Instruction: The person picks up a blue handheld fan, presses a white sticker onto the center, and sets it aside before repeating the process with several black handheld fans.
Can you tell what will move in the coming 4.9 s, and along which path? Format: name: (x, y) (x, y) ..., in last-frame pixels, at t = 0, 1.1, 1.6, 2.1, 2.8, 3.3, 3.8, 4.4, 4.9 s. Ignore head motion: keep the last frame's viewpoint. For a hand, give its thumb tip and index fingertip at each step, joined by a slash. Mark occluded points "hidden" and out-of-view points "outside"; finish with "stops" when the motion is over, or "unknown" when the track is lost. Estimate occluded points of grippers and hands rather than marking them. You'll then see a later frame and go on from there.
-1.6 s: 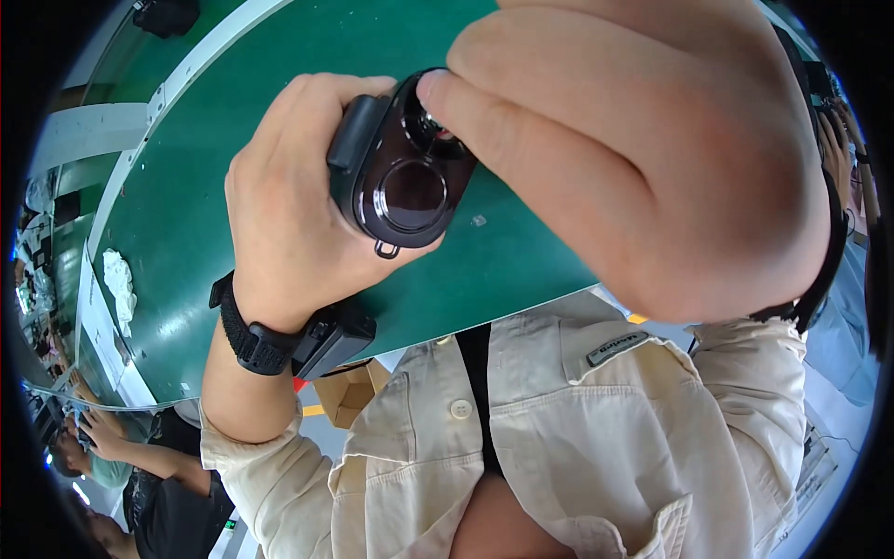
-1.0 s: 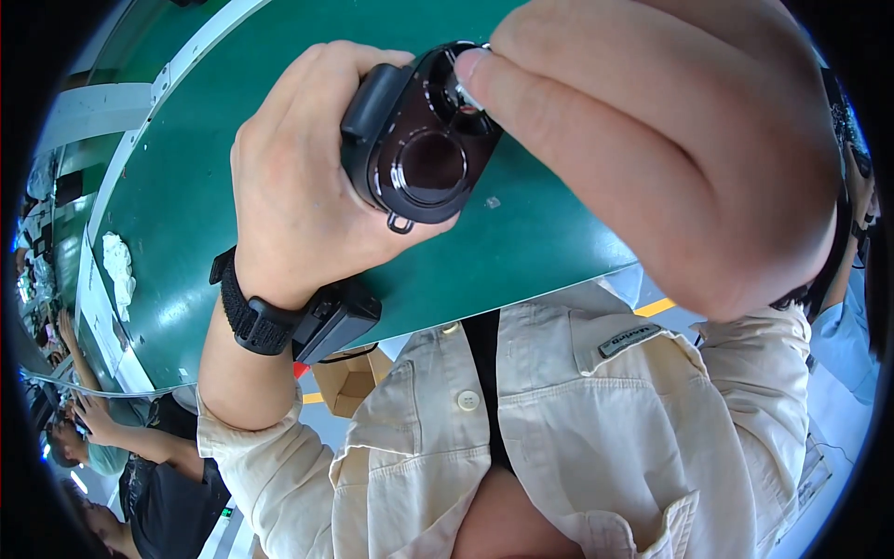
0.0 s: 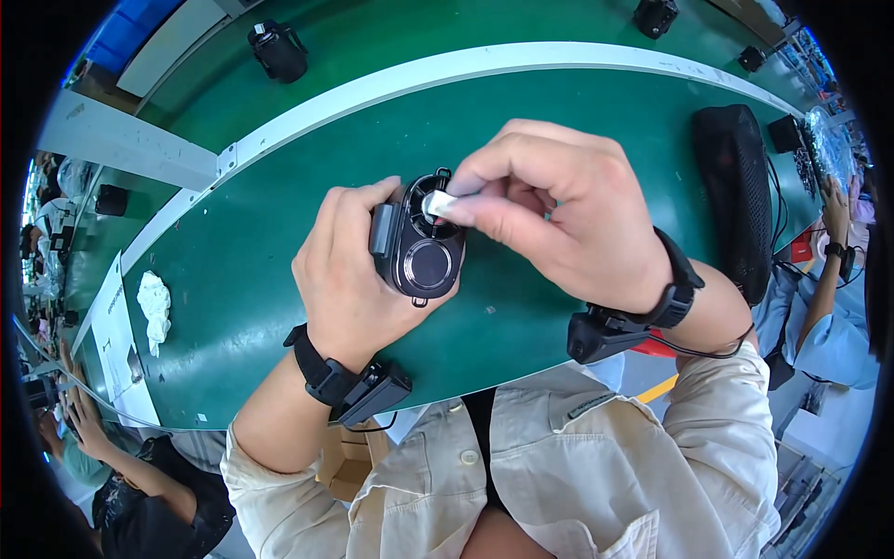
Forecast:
black handheld fan: (419, 240) (421, 236) (418, 233) (421, 246) (414, 254) (412, 233) (522, 3) outside outside
black handheld fan: (278, 52) (278, 52) (278, 52) (278, 52) (278, 52) (278, 52) (278, 52) (359, 167) (448, 283)
left hand: (448, 248)/(401, 187) (431, 239)/(392, 185) (432, 235)/(390, 186) (459, 259)/(405, 195) (460, 256)/(392, 211) (457, 245)/(387, 177) (454, 221)/(360, 150) (417, 193)/(297, 139) (497, 337)/(472, 201)
right hand: (467, 203)/(468, 185) (476, 223)/(464, 200) (474, 233)/(463, 209) (439, 188)/(408, 171) (430, 169)/(367, 197) (420, 180)/(376, 177) outside (397, 159)/(331, 116) (494, 262)/(465, 220)

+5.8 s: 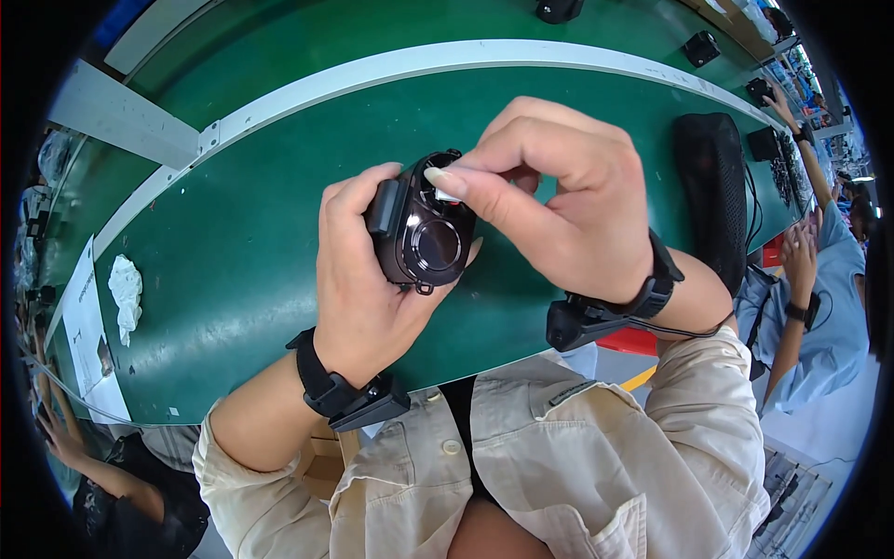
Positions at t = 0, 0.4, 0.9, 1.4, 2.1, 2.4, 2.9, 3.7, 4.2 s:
black handheld fan: (423, 224) (423, 223) (427, 228) (427, 226) (442, 248) (424, 259) (422, 232) (428, 233) (418, 237)
left hand: (451, 250)/(392, 168) (446, 249)/(383, 164) (455, 258)/(384, 167) (458, 260)/(372, 170) (466, 297)/(417, 167) (477, 301)/(415, 183) (464, 257)/(394, 167) (455, 251)/(395, 172) (458, 274)/(388, 172)
right hand: (454, 180)/(475, 176) (449, 187)/(468, 171) (440, 176)/(396, 166) (433, 187)/(375, 176) (452, 152)/(356, 177) (483, 201)/(397, 176) (464, 244)/(453, 193) (475, 247)/(462, 191) (477, 176)/(461, 132)

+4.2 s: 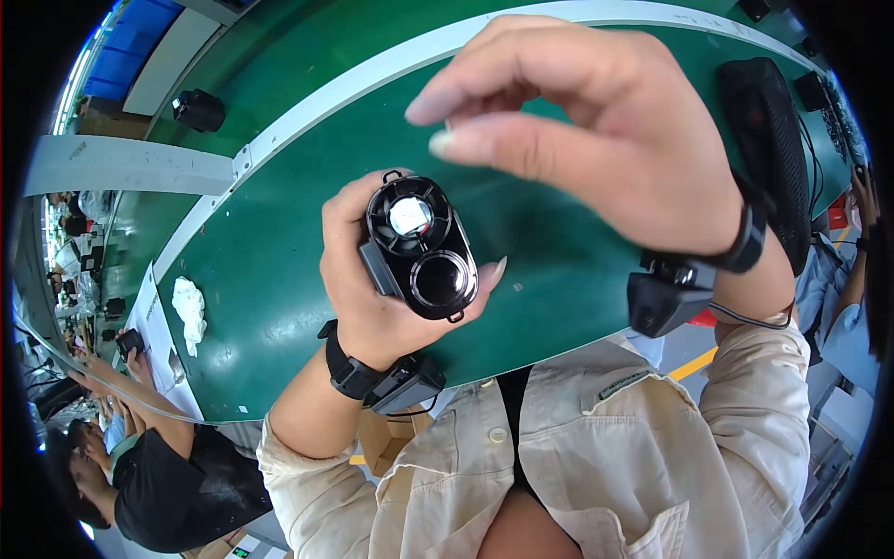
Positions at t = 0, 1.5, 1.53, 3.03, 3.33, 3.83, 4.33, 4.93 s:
black handheld fan: (419, 247) outside stops
black handheld fan: (198, 109) (198, 109) (198, 109) (442, 231) (452, 237) (448, 239) (459, 224) (469, 257)
left hand: (491, 267)/(394, 178) (459, 197)/(339, 140) (458, 195)/(340, 139) (492, 245)/(422, 181) (494, 249)/(437, 178) (507, 265)/(424, 189) (511, 263)/(420, 180) (512, 294)/(470, 182)
right hand: (476, 172)/(446, 129) (230, 66)/(233, 19) (225, 75)/(230, 27) (465, 197)/(477, 183) (467, 184)/(500, 186) (452, 182)/(477, 180) (447, 171)/(448, 166) (459, 177)/(408, 180)

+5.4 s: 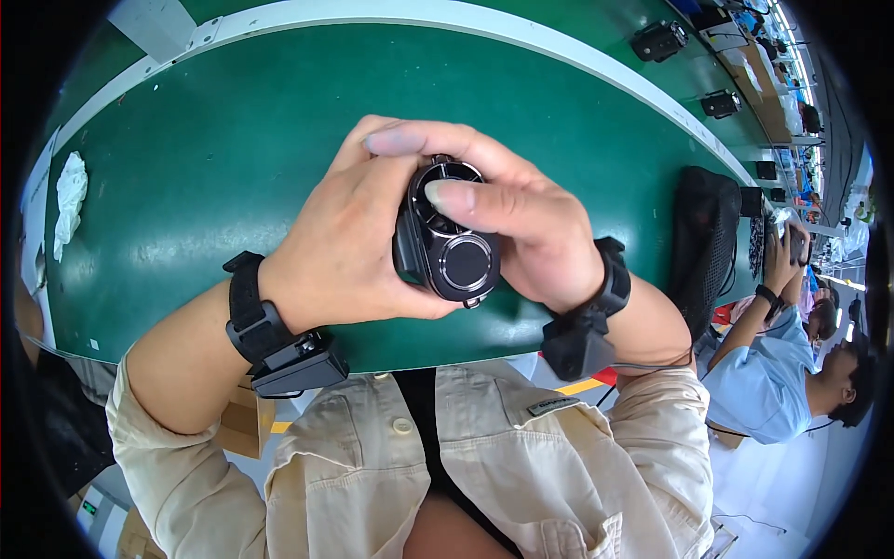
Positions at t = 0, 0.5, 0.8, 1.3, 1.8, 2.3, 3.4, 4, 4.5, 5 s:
black handheld fan: (450, 233) (444, 240) (436, 238) (433, 228) (458, 226) (456, 219) (465, 249) (478, 239) (483, 161) (622, 289)
left hand: (448, 278)/(447, 154) (456, 269)/(456, 152) (450, 272)/(453, 153) (450, 267)/(444, 143) (447, 277)/(438, 136) (451, 274)/(430, 129) (455, 287)/(444, 159) (456, 280)/(436, 144) (461, 227)/(406, 70) (435, 209)/(376, 41)
right hand: (455, 180)/(380, 135) (451, 203)/(397, 124) (450, 199)/(404, 119) (421, 205)/(388, 130) (467, 158)/(383, 143) (421, 172)/(380, 140) (494, 150)/(401, 110) (454, 208)/(405, 108) (440, 203)/(436, 58) (398, 206)/(546, 19)

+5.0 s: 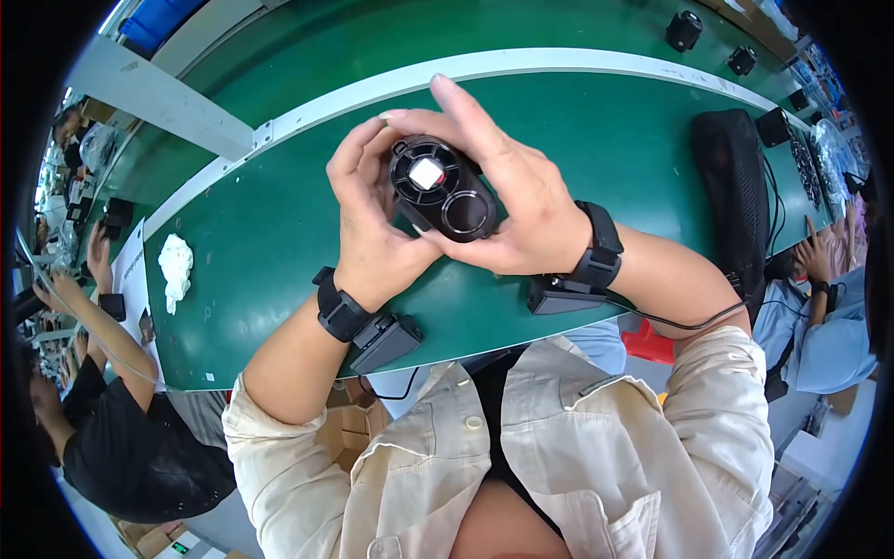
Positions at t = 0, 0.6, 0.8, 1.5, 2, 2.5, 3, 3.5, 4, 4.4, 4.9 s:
black handheld fan: (441, 190) (508, 7) outside (637, 8) stops
left hand: (468, 221)/(377, 120) (474, 217)/(392, 120) (475, 220)/(398, 126) (412, 163)/(348, 108) (174, 179)/(158, 198) (231, 163)/(202, 166) (225, 168)/(203, 172) (225, 166)/(205, 169) (229, 162)/(213, 162) (194, 183)/(185, 179) (195, 180)/(185, 177)
right hand: (430, 221)/(432, 79) outside outside (428, 167)/(397, 137) (435, 146)/(418, 143) (435, 110)/(425, 115) (443, 75)/(482, 107) (439, 73)/(477, 99) (454, 75)/(488, 100) (414, 85)/(438, 108) (417, 85)/(438, 111)

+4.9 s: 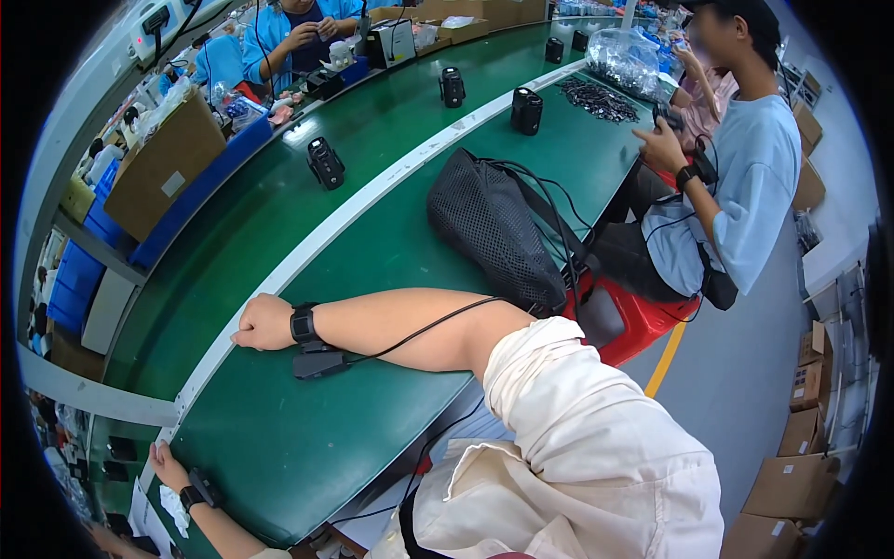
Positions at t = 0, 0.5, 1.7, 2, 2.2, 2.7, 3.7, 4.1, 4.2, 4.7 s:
black handheld fan: (121, 449) (121, 449) (128, 458) (204, 408) (251, 389) (267, 414) (253, 412) (244, 410) (245, 409) (259, 403)
left hand: (158, 442)/(151, 441) (152, 448)/(146, 459) (126, 456)/(121, 454) (218, 422)/(181, 399) (266, 422)/(233, 379) (284, 430)/(254, 384) (306, 422)/(243, 389) (277, 402)/(215, 402) (278, 402)/(216, 401) (294, 404)/(239, 398)
right hand: (235, 338)/(260, 345) (245, 330)/(278, 333) (240, 337)/(253, 343) (207, 396)/(199, 386) (237, 353)/(234, 381) (249, 376)/(254, 402) (264, 403)/(252, 400) (255, 398)/(251, 392) (255, 398)/(250, 390) (264, 387)/(260, 387)

